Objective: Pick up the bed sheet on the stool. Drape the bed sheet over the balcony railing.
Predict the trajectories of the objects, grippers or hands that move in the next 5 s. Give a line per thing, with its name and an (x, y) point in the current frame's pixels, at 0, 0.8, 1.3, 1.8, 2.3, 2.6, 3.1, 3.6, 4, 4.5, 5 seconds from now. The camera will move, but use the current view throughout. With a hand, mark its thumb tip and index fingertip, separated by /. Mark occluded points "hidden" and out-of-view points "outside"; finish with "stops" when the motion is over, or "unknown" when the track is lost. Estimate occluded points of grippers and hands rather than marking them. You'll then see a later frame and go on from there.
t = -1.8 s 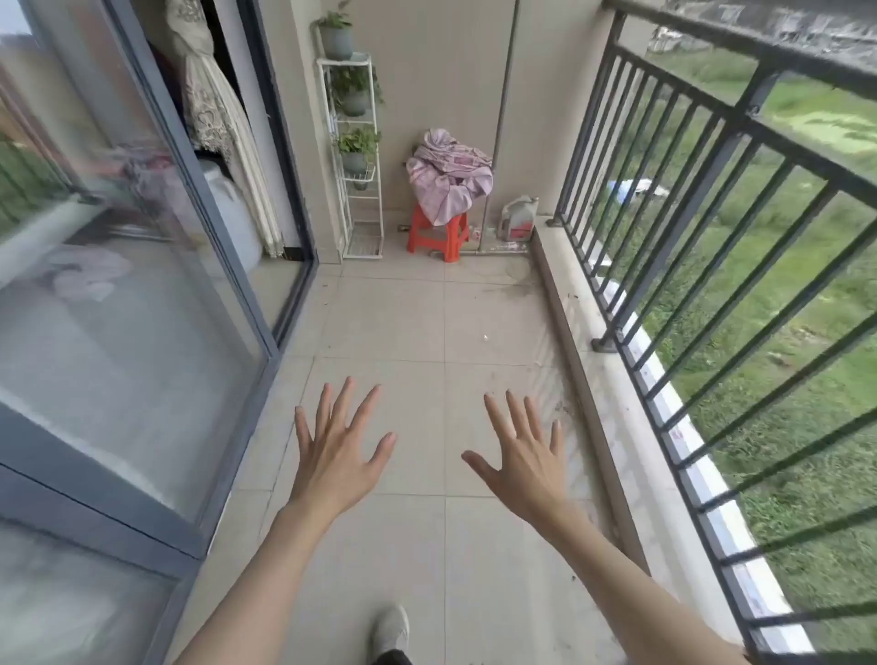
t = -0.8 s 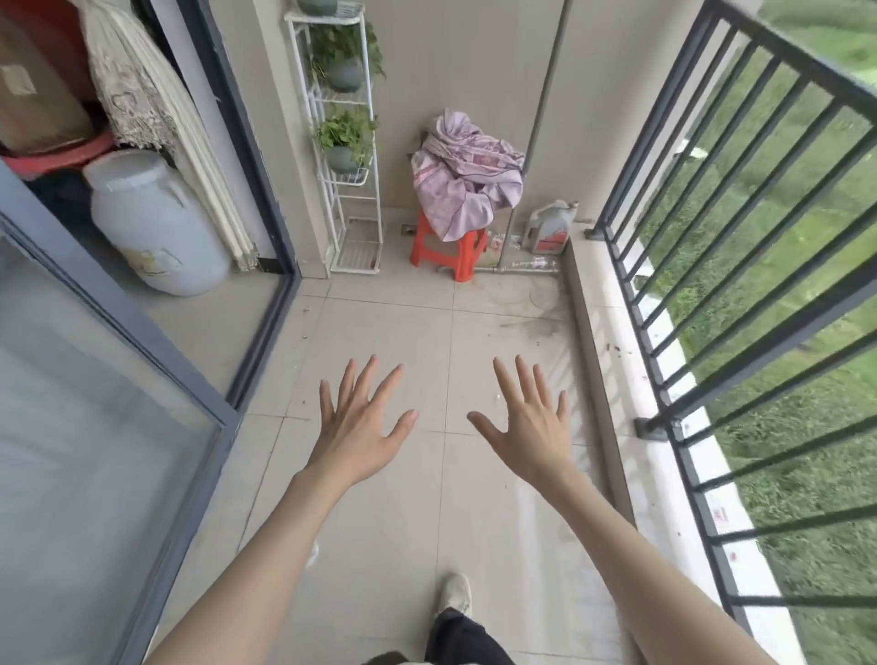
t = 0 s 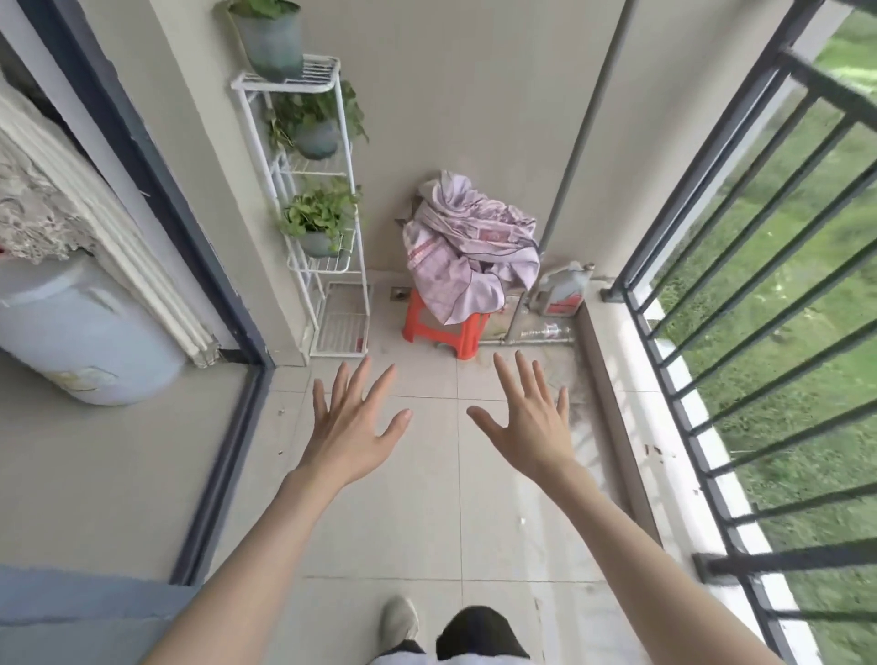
pink patterned bed sheet: (469, 247) (469, 247) (469, 247) (469, 247) (468, 241) (471, 216) (481, 179) (488, 168) (497, 113) (510, 45) (521, 26)
left hand: (405, 405)/(391, 360) (434, 215)/(427, 191) (436, 186)/(429, 175) (448, 186)/(424, 211) (457, 185)/(450, 199) (465, 160)/(456, 155) (495, 108)/(497, 105) (501, 91)/(498, 87) (519, 36)/(512, 3) outside outside
right hand: (472, 403)/(498, 349) (474, 202)/(492, 177) (469, 176)/(484, 162) (449, 195)/(455, 187) (456, 211)/(470, 208) (484, 169)/(490, 169) (501, 105)/(506, 104) (512, 108)/(522, 83) (542, 19)/(534, 9) outside outside

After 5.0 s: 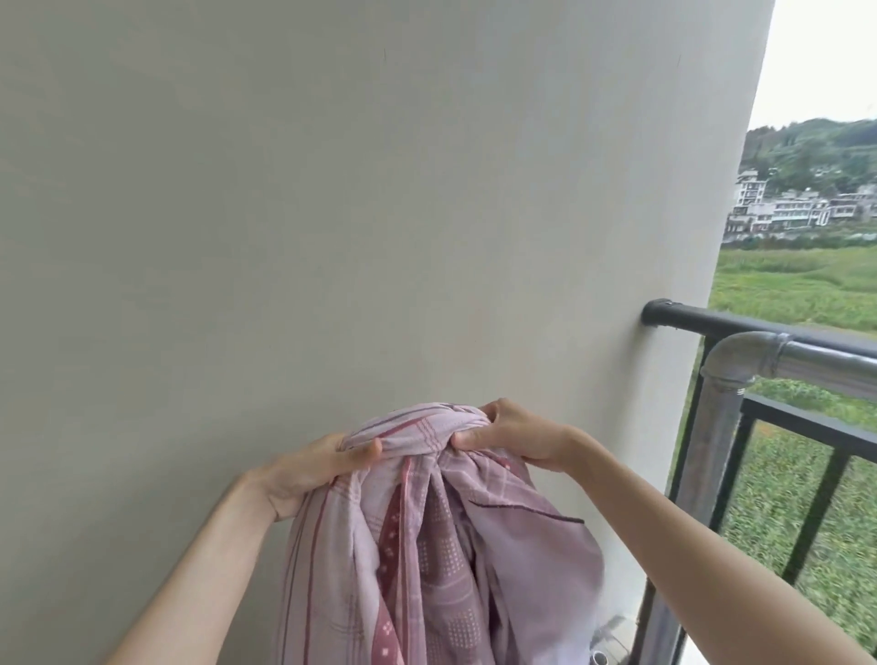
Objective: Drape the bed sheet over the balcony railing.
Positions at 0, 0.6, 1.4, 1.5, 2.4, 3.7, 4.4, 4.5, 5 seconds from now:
pink patterned bed sheet: (436, 542) (442, 528) (540, 369) (567, 371) (762, 484) (866, 544) outside (876, 622) outside
left hand: (389, 462)/(418, 453) (453, 399)/(452, 418) (544, 153)/(574, 143) (596, 136)/(617, 122) (844, 207)/(762, 229) outside/(874, 296) outside outside outside
right hand: (444, 454)/(458, 453) (473, 402)/(475, 455) (619, 107)/(562, 191) (688, 99)/(600, 183) outside outside outside outside outside

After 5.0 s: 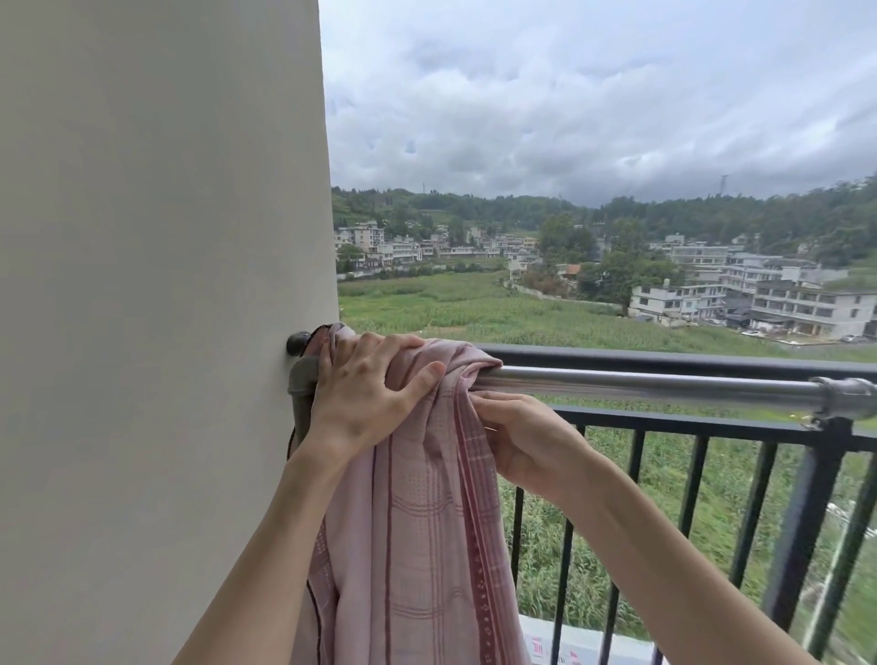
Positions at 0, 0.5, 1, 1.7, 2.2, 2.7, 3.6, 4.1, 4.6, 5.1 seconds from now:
pink patterned bed sheet: (408, 507) (448, 506) (489, 506) (508, 527) (521, 505) (730, 497) outside outside outside outside
left hand: (442, 359)/(426, 337) (439, 357)/(427, 337) (548, 416)/(530, 359) (542, 387)/(519, 356) (570, 400)/(560, 355) (834, 342)/(826, 327) outside outside outside outside
right hand: (449, 397)/(430, 406) (535, 395)/(518, 411) (652, 384)/(621, 390) (703, 372)/(666, 373) (813, 414)/(816, 449) outside outside outside outside outside

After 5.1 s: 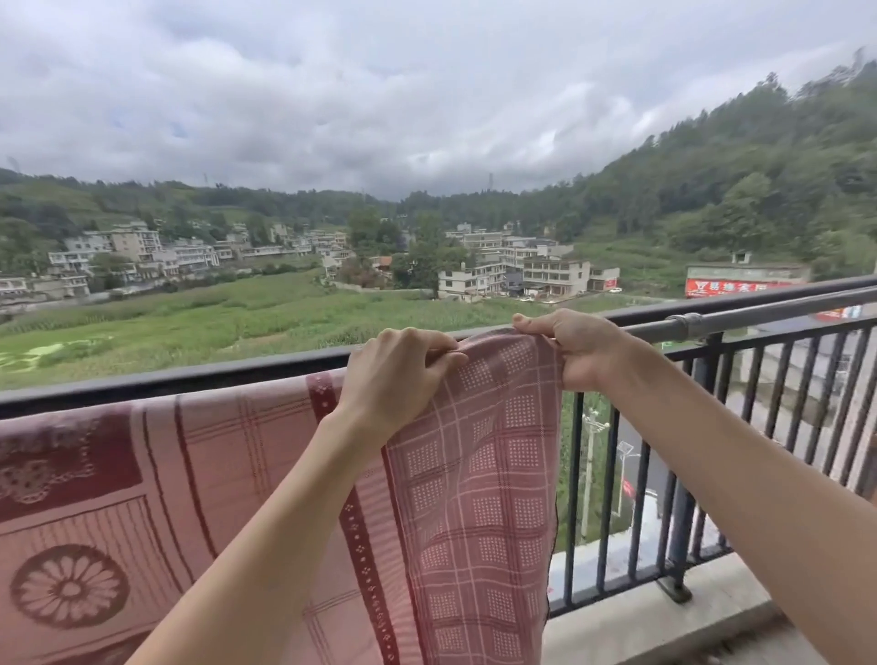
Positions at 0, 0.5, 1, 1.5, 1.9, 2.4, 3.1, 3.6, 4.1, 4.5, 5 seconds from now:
pink patterned bed sheet: (274, 514) (494, 458) (652, 392) (741, 366) (827, 354) outside outside outside outside outside (306, 524)
left hand: (463, 351)/(462, 339) (620, 306)/(613, 304) (736, 279)/(728, 277) (833, 271)/(826, 277) outside outside outside outside outside outside outside
right hand: (507, 325)/(505, 334) (654, 292)/(654, 296) (762, 270)/(765, 274) (845, 266)/(844, 270) outside outside outside outside outside outside outside

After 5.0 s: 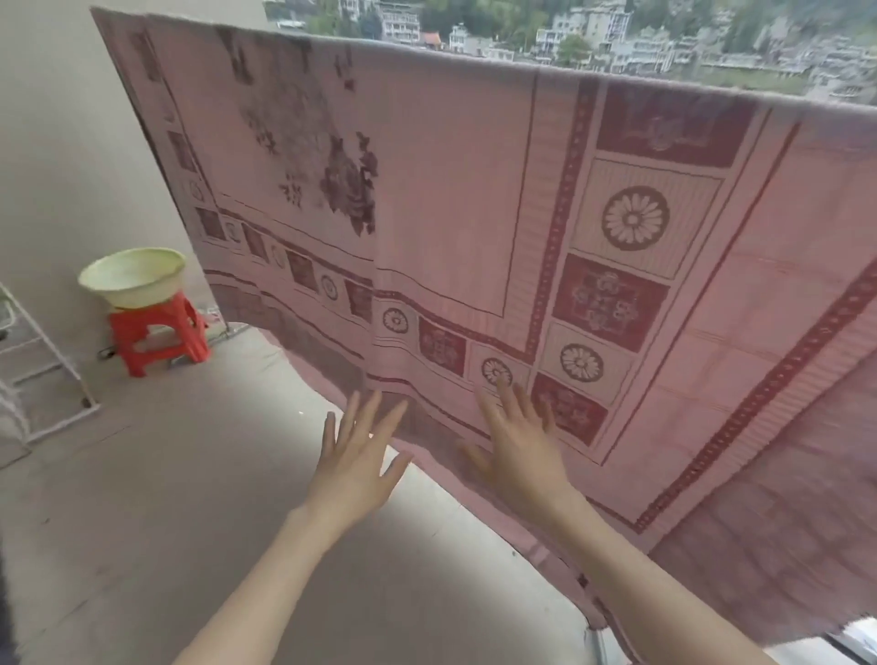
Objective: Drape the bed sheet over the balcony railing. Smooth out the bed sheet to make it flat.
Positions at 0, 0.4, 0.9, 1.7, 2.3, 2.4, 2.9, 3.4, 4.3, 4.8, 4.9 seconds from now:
pink patterned bed sheet: (473, 274) (473, 274) (473, 274) (299, 142) (301, 126) (301, 124) (293, 119) (261, 111) (195, 89) (189, 84) (184, 83)
left hand: (409, 447)/(402, 392) (231, 340)/(242, 304) (189, 184)/(193, 158) (322, 61)/(332, 43) (294, 28)/(312, 37) (290, 28)/(309, 38) (286, 32)/(304, 25) (235, 37)/(240, 5) (155, 47)/(148, 15) (130, 47)/(126, 30) (122, 48)/(117, 32)
right hand: (456, 433)/(477, 376) (270, 315)/(288, 267) (218, 133)/(222, 95) (341, 66)/(367, 52) (369, 43)/(412, 46) (369, 45)/(417, 45) (349, 53)/(384, 37) (257, 30)/(264, 8) (164, 28)/(167, 14) (138, 14)/(144, 16) (132, 11)/(138, 18)

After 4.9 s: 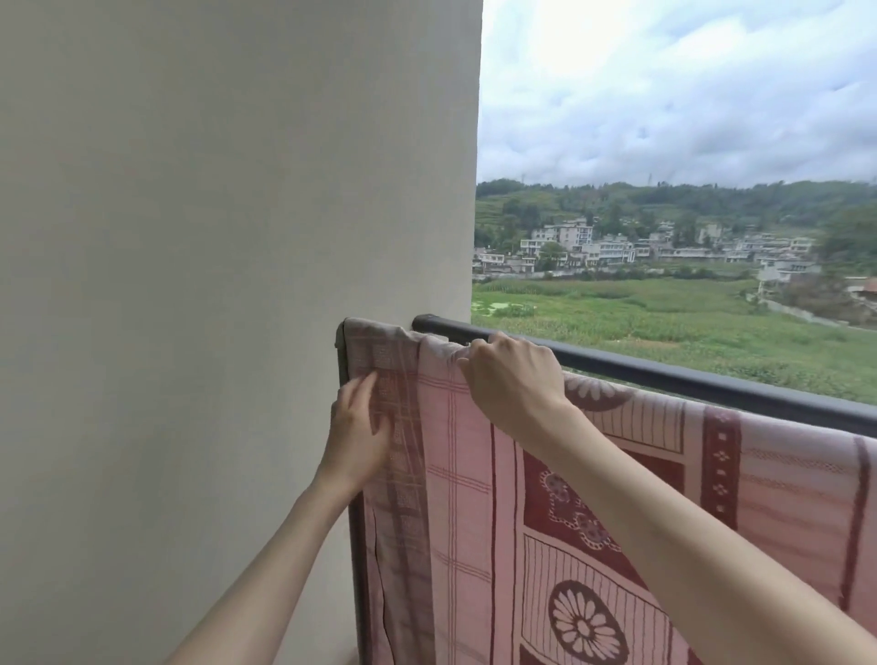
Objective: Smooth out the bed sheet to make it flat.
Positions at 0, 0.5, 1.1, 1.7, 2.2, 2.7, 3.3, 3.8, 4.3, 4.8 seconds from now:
pink patterned bed sheet: (623, 535) (525, 510) (473, 478) (499, 490) (523, 519) (525, 515) outside outside outside outside
left hand: (388, 408)/(373, 370) (377, 397)/(379, 394) (291, 298)/(298, 298) (336, 375)/(346, 385) (346, 470)/(345, 478) (373, 579)/(376, 578) outside outside outside outside
right hand: (475, 346)/(478, 356) (414, 349)/(434, 362) (396, 330)/(423, 326) (430, 345)/(433, 332) (402, 474)/(412, 433) (420, 645)/(422, 591) outside outside outside outside

